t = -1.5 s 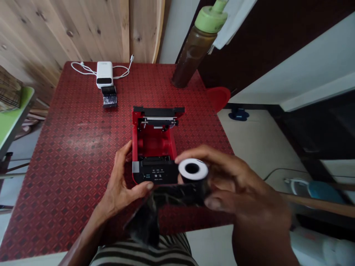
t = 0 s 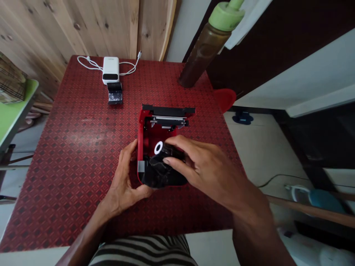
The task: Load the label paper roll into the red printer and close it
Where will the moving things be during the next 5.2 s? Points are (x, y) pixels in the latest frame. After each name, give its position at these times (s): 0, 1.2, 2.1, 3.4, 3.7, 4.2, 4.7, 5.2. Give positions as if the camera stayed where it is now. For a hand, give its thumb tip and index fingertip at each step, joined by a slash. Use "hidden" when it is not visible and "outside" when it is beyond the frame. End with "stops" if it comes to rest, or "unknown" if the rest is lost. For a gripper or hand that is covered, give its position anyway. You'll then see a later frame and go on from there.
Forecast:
black label roll with wide core: (166, 151) (157, 145) (158, 146) hidden hidden hidden hidden hidden
left hand: (157, 182)/(141, 140) (157, 182)/(141, 139) (158, 183)/(140, 139) (148, 148)/(144, 131) (149, 148)/(147, 130) (140, 159)/(139, 139) (142, 161)/(142, 138) (144, 159)/(143, 138)
right hand: (168, 157)/(165, 151) (160, 145)/(153, 142) (167, 160)/(157, 164) (178, 171)/(170, 167) (174, 168)/(170, 157) (191, 175)/(191, 162) (190, 174)/(190, 159) (190, 175)/(193, 156)

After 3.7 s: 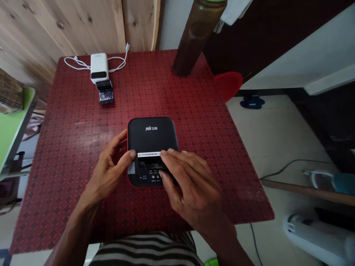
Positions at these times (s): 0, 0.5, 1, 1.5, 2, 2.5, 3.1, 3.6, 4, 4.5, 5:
black label roll with wide core: hidden hidden hidden hidden (150, 146) (148, 144) (148, 143) (219, 107) (178, 135) stops
black label roll with narrow core: hidden (183, 161) (183, 161) (183, 161) (183, 161) (183, 161) (183, 161) (183, 161) (183, 161) (183, 161) (207, 160)
left hand: (137, 149)/(136, 129) (130, 161)/(130, 139) (132, 163)/(131, 138) (134, 160)/(133, 138) (131, 162)/(132, 140) (127, 162)/(130, 141) (132, 161)/(131, 141) (130, 160)/(129, 140) (129, 159)/(129, 140) stops
right hand: (165, 168)/(158, 156) (184, 173)/(182, 161) (184, 173)/(181, 157) (183, 174)/(184, 154) (184, 173)/(184, 155) (149, 143)/(145, 144) (150, 145)/(147, 145) (206, 111)/(213, 108) (172, 137)/(175, 136) (192, 156)/(186, 141) (194, 163)/(194, 152)

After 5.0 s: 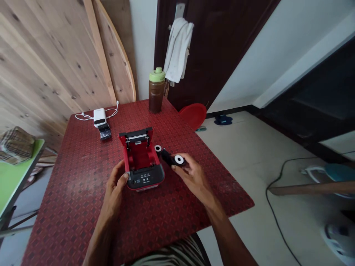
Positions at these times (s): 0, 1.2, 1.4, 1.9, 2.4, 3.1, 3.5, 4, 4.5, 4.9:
black label roll with narrow core: (178, 160) (141, 160) (141, 161) (141, 161) (140, 160) (141, 158) hidden hidden hidden hidden
left hand: (126, 171)/(126, 160) (128, 171)/(127, 160) (128, 170)/(127, 161) (128, 170)/(128, 161) (129, 170)/(128, 160) (120, 141)/(126, 138) (130, 158)/(124, 148) (130, 161)/(126, 149) (128, 170)/(125, 156) (129, 171)/(125, 155)
right hand: (172, 165)/(171, 158) (144, 161)/(139, 162) (144, 160)/(139, 162) (142, 161)/(140, 163) (141, 163)/(138, 169) (151, 166)/(143, 166) (156, 170)/(147, 167) (150, 168)/(145, 162) (165, 181)/(167, 162) (153, 186)/(158, 165)

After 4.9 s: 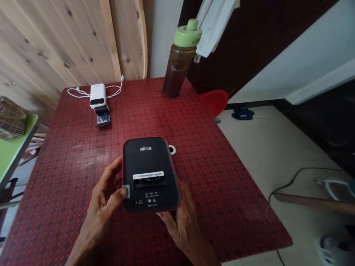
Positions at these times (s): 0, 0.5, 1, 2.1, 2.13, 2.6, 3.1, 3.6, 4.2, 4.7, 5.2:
black label roll with wide core: (172, 150) (172, 150) (172, 150) (172, 150) (172, 150) (172, 150) (172, 150) (172, 150) (207, 157) (146, 165) (144, 166)
black label roll with narrow core: hidden hidden (147, 169) (141, 167) (141, 167) (175, 172) (184, 189) stops
left hand: (126, 183)/(123, 157) (126, 181)/(122, 157) (124, 187)/(122, 161) (128, 189)/(122, 162) (128, 189)/(122, 162) (128, 190)/(122, 162) (130, 187)/(122, 161) (130, 188)/(123, 161) (129, 189)/(122, 161) (129, 190)/(123, 163) (129, 192)/(123, 165)
right hand: (158, 206)/(167, 175) (157, 207)/(168, 174) (158, 208)/(166, 177) (143, 163)/(143, 170) (144, 163)/(143, 170) (170, 173)/(163, 164) (182, 192)/(177, 184) (188, 166)/(182, 156) (199, 166)/(193, 151) (152, 170)/(143, 164) (147, 164)/(142, 162)

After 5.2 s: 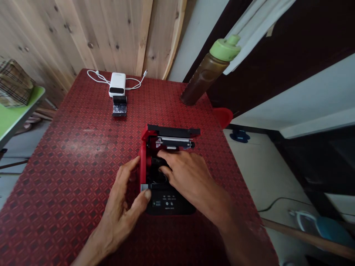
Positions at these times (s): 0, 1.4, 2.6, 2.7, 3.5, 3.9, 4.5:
left hand: (146, 186)/(141, 159) (153, 165)/(144, 144) (142, 183)/(141, 158) (144, 183)/(142, 158) (144, 181)/(141, 158) (144, 184)/(142, 160) (145, 183)/(143, 160)
right hand: (162, 163)/(156, 160) (185, 201)/(173, 197) (192, 214)/(200, 204) (192, 213)/(200, 202) (193, 213)/(209, 196) (175, 170)/(164, 170) (161, 154)/(151, 152)

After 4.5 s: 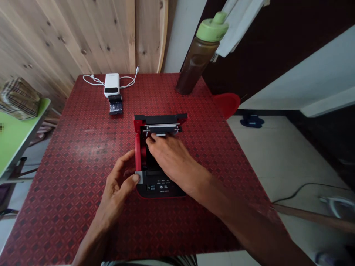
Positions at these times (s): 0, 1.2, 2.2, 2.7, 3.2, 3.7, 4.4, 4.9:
black label roll with wide core: (153, 154) (189, 145) (182, 142) stops
black label roll with narrow core: (193, 176) (193, 176) (193, 176) (199, 177) (182, 169) (152, 152) (153, 148) (161, 151)
left hand: (139, 170)/(138, 151) (139, 168)/(137, 149) (137, 169)/(135, 150) (137, 170)/(135, 150) (140, 170)/(138, 152) (138, 170)/(137, 152) (139, 170)/(137, 153) (125, 115)/(135, 118)
right hand: (156, 144)/(147, 144) (189, 145)/(189, 141) (194, 159)/(192, 148) (190, 180)/(191, 170) (184, 177)/(176, 166) (161, 152)/(152, 157) (163, 162)/(155, 171) (173, 170)/(164, 178)

